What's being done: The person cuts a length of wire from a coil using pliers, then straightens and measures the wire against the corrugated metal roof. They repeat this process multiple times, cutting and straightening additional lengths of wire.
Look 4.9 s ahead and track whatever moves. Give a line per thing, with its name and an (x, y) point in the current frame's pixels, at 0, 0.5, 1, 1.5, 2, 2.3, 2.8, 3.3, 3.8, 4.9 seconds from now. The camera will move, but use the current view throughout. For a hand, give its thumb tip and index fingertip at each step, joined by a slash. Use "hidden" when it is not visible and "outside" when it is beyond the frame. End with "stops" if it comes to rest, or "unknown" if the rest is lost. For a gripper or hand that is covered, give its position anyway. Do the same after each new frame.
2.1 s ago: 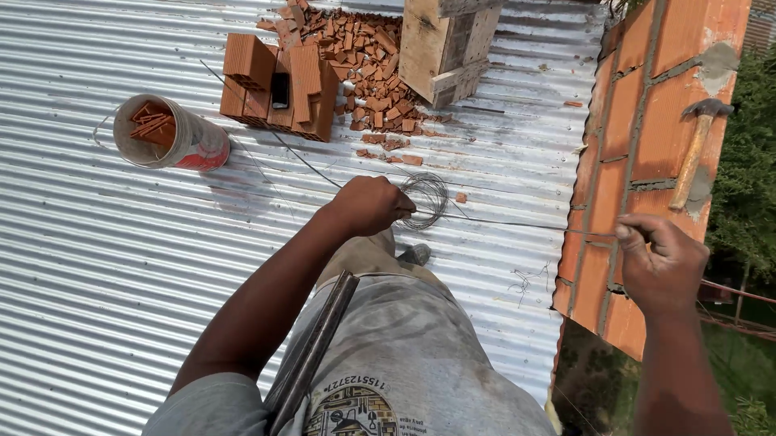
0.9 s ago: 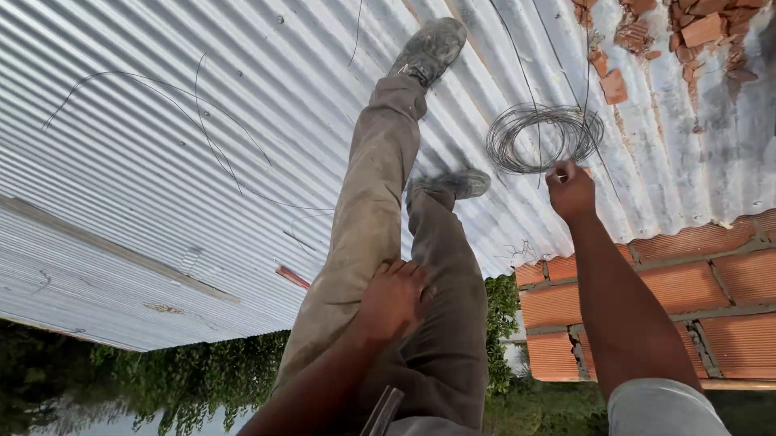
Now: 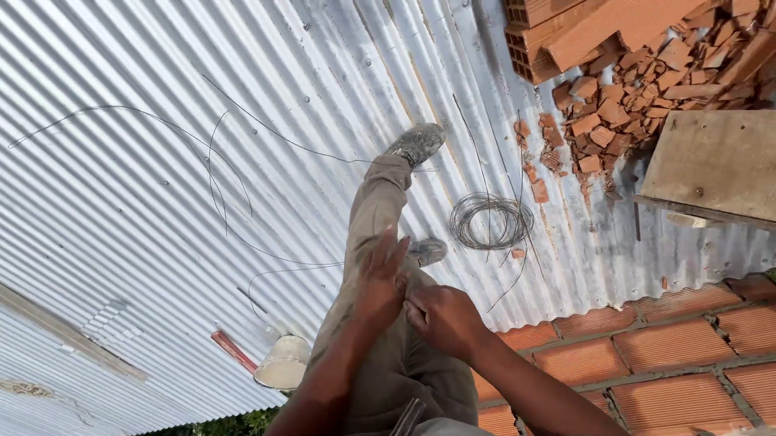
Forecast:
long-handled steel pliers: (407, 419) (407, 419) (407, 419) (407, 419) (407, 419) (432, 372) (481, 415) (463, 405) (465, 391) (425, 430)
length of thin wire: (333, 156) outside outside outside outside outside outside outside outside outside
left hand: (403, 269)/(403, 242) outside outside outside outside outside outside outside outside outside
right hand: (409, 294)/(422, 305) (535, 405)/(532, 386) outside outside unknown

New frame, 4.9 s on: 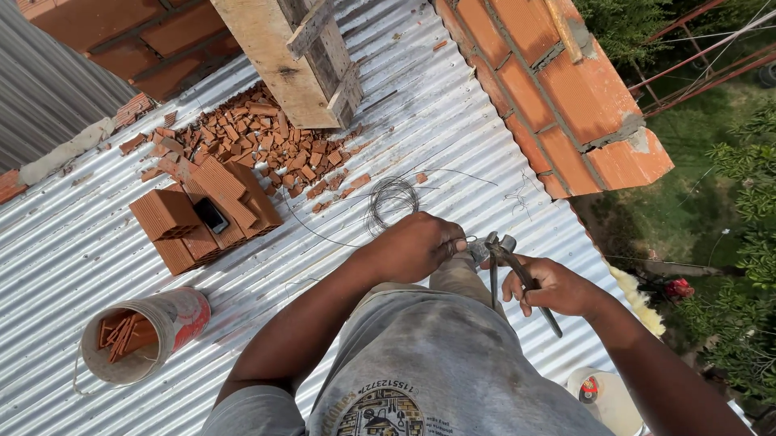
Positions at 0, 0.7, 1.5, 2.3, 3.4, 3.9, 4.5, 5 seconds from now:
long-handled steel pliers: (514, 274) (603, 227) (580, 231) (572, 237) (575, 250) (568, 254) (561, 262) (561, 253)
length of thin wire: (462, 243) (490, 269) (481, 281) (480, 293) (473, 301) (471, 307) (457, 305) (451, 298)
left hand: (462, 244)/(455, 253) (489, 274)/(487, 290) (480, 287)/(485, 303) (481, 300)/(483, 320) (470, 306)/(475, 329) (469, 315)/(475, 336) (454, 316)/(460, 335) (445, 306)/(455, 322)
right hand: (523, 301)/(517, 301) (594, 246)/(576, 232) (571, 246)/(550, 232) (557, 249)/(556, 243) (582, 285)/(551, 257) (575, 274)/(555, 257) (565, 270)/(525, 243) (558, 260)/(504, 231)

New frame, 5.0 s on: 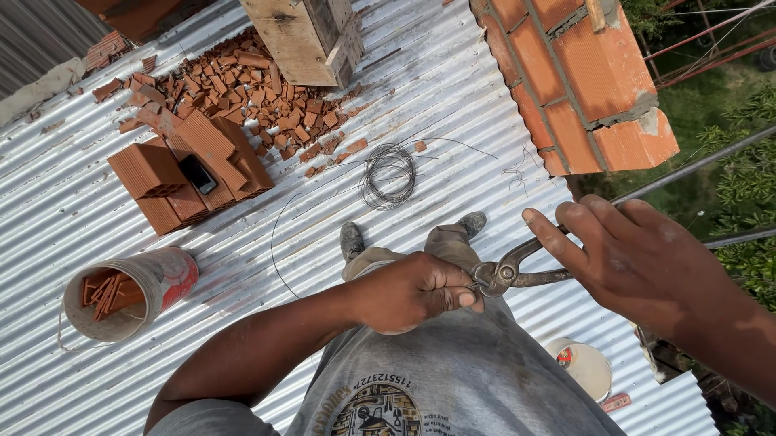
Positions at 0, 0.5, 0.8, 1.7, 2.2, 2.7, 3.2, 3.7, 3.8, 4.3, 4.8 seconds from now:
long-handled steel pliers: (590, 246) (592, 240) (591, 235) (597, 231) (560, 250) (475, 224) (395, 222) (376, 220) (376, 220) (376, 220) hidden
length of thin wire: (475, 288) (476, 288) (476, 285) (468, 246) (438, 229) (380, 126) (415, 53) (467, 150) (494, 180) (521, 232) (498, 263)
left hand: (471, 298)/(477, 312) (473, 298)/(482, 312) (472, 295)/(484, 308) (446, 259)/(453, 247) (437, 230)/(439, 218) (389, 130)/(379, 132) (412, 53)/(420, 48) (419, 110)/(425, 103) (424, 112)/(432, 104) (493, 205)/(478, 201) (439, 195)/(434, 199)
right hand: (587, 252)/(535, 220) (593, 240)/(542, 228) (594, 233)/(538, 220) (593, 236)/(581, 225) (546, 263)/(510, 243) (468, 243)/(463, 231) (368, 290)/(379, 290) (467, 218)/(491, 172) (498, 202)/(514, 175) (535, 250)/(537, 265) (543, 304)/(546, 309)

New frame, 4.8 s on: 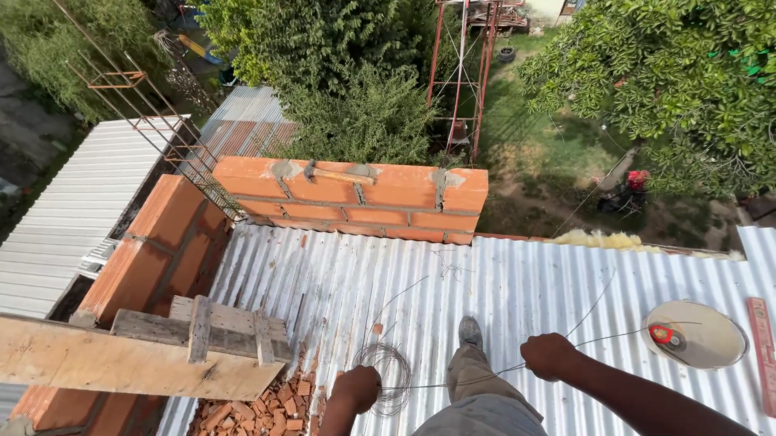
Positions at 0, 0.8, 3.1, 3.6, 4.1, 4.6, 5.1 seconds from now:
length of thin wire: (467, 380) (471, 317) (598, 358) (527, 331) (509, 319) (510, 326) (501, 322)
left hand: (374, 390)/(376, 396) (382, 370)/(370, 382) unknown
right hand: (534, 365)/(539, 366) (549, 310)/(534, 285) (533, 384)/(537, 384) (616, 344)/(617, 321) (563, 318)/(566, 304) (528, 321)/(534, 311) (498, 344)/(507, 305)

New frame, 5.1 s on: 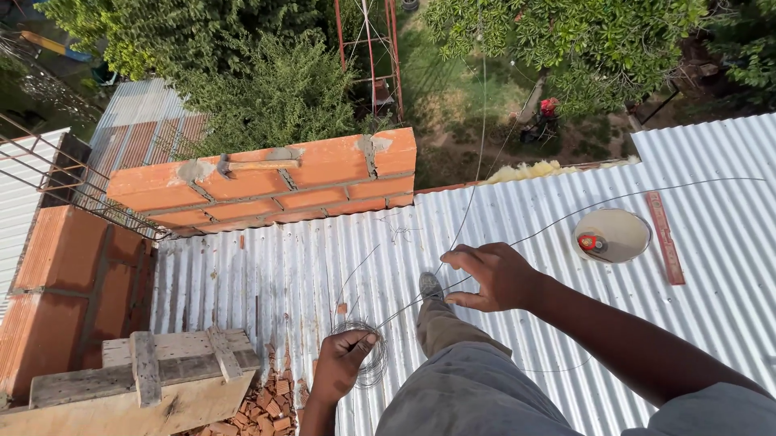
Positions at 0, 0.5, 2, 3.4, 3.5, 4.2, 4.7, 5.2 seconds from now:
length of thin wire: (446, 279) (450, 288) (461, 277) (466, 301) (456, 286) (456, 316) (447, 282) (431, 263)
left hand: (374, 337)/(380, 342) (399, 343)/(409, 356) (363, 347)/(366, 340) (393, 358)/(398, 367) (392, 345)/(387, 364) (380, 342)/(379, 345) (379, 343)/(376, 353) (343, 351)/(342, 346)
right hand: (447, 301)/(447, 262) (457, 291)/(445, 284) (570, 255)/(562, 236) (504, 243)/(513, 252) (476, 267)/(485, 269) (463, 314)/(488, 314) (489, 261)/(508, 258) (540, 237)/(553, 248)

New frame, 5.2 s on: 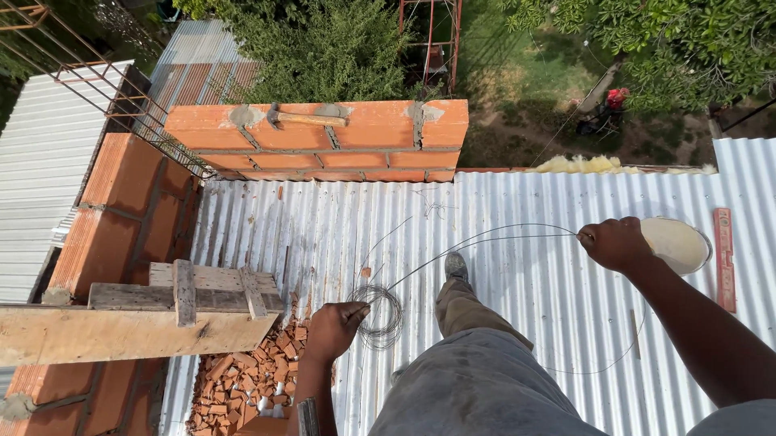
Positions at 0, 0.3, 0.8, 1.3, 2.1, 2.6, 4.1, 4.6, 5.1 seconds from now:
length of thin wire: (467, 242) (473, 273) (459, 295) (492, 263) (498, 234) (502, 233) (493, 222) (505, 233) (494, 322)
left hand: (366, 312)/(365, 307) (399, 314)/(402, 308) (341, 306)/(344, 306) (393, 314)/(393, 318) (415, 332)/(426, 332) (405, 332)/(404, 340) (344, 295)/(342, 303) (360, 332)/(364, 337) (378, 347)/(359, 360)
right hand: (588, 235)/(599, 249) (518, 261)/(518, 262) (494, 294)/(511, 287) (536, 236)/(543, 238) (549, 153)/(544, 157) (583, 153)/(581, 152) (651, 148)/(645, 151) (687, 88)/(674, 82) (690, 95)/(693, 81)

